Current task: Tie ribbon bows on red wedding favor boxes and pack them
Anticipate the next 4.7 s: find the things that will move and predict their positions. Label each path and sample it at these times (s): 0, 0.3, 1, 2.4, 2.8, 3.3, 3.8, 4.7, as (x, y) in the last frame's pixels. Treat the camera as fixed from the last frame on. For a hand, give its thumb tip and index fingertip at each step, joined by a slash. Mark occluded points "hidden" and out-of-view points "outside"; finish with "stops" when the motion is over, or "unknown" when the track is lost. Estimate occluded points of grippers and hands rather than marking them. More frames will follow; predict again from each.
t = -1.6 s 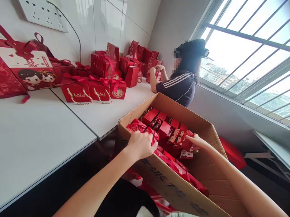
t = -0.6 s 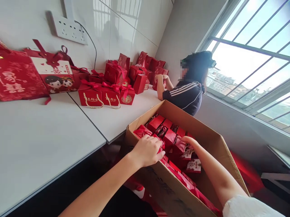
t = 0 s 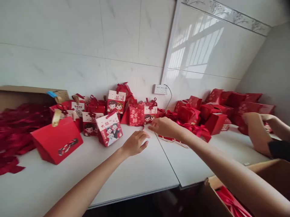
red bride-and-groom favor box: (110, 130) (110, 130) (130, 139) (134, 142) stops
left hand: (147, 143)/(150, 141) (133, 141)/(137, 142) (126, 128)/(122, 121) (130, 132)/(135, 128) stops
right hand: (150, 128)/(153, 130) (115, 120)/(111, 112) (137, 125)/(132, 127) (139, 129)/(144, 132) (139, 129)/(145, 131) (139, 130)/(144, 132) (139, 131)/(144, 131) (139, 132)/(141, 133)

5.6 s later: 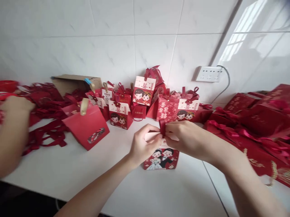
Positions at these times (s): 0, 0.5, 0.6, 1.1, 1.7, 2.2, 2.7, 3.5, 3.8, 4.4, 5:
red bride-and-groom favor box: (162, 153) (161, 153) (161, 153) (162, 154) (162, 154) (162, 154) (158, 155) (161, 160) (161, 159) (163, 159) (165, 159)
left hand: (160, 135)/(160, 135) (159, 136)/(162, 136) (159, 135)/(165, 134) (159, 135)/(166, 132) (161, 136)/(167, 132) (159, 135)/(166, 132) (158, 135)/(168, 131) (163, 140)/(170, 137) (165, 141)/(163, 128) (165, 140)/(166, 142) (166, 141)/(166, 142)
right hand: (169, 137)/(174, 143) (169, 136)/(174, 143) (169, 136)/(174, 143) (173, 137)/(175, 145) (171, 137)/(177, 146) (172, 137)/(176, 146) (169, 139)/(176, 146) (172, 139)/(170, 147) (174, 141)/(171, 148) (173, 142)/(178, 153) (171, 147)/(181, 126)

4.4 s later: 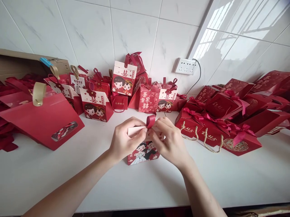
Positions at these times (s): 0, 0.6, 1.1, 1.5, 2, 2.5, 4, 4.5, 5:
red bride-and-groom favor box: (144, 146) (146, 146) (145, 147) (145, 148) (146, 149) (146, 149) (147, 123) (147, 123) (155, 141)
left hand: (145, 128)/(146, 130) (146, 129)/(147, 130) (148, 130)/(149, 131) (148, 131)/(150, 131) (149, 131)/(150, 130) (149, 131)/(150, 131) (147, 123)/(139, 112) (132, 110)/(137, 115) (155, 137)/(153, 125)
right hand: (153, 129)/(157, 139) (151, 134)/(160, 113) (151, 131)/(153, 135) (152, 131)/(152, 135) (151, 132)/(152, 134) (154, 132)/(151, 134) (161, 121)/(159, 120) (172, 114)/(165, 115) (175, 116)/(174, 124)

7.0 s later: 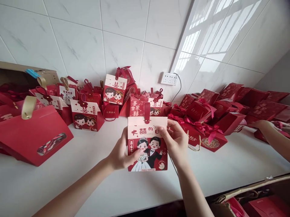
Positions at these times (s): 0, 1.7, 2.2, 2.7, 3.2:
red bride-and-groom favor box: (147, 145) outside hidden hidden hidden
left hand: (142, 149)/(138, 129) (241, 213)/(250, 188) outside outside outside
right hand: (160, 128)/(160, 122) outside unknown

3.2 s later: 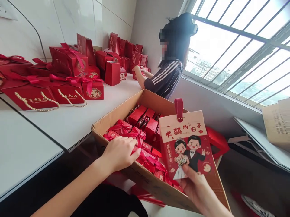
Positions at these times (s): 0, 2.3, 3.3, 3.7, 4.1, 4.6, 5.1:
red bride-and-groom favor box: (186, 146) (174, 147) hidden hidden hidden hidden hidden
left hand: (138, 148)/(136, 147) (129, 142)/(130, 141) unknown
right hand: (181, 161)/(177, 147) (166, 130)/(167, 127) unknown

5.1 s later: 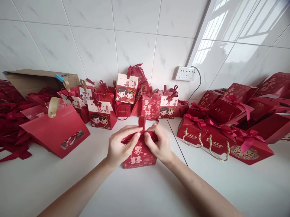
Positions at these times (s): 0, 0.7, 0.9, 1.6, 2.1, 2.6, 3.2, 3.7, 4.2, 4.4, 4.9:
left hand: (138, 132)/(144, 129) (139, 132)/(137, 128) (139, 132)/(139, 130) (139, 132)/(145, 130) (139, 132)/(144, 131) (139, 131)/(145, 130) (138, 132)/(143, 130) (139, 132)/(144, 130) (138, 131)/(143, 126) (139, 131)/(141, 129) (139, 133)/(144, 127)

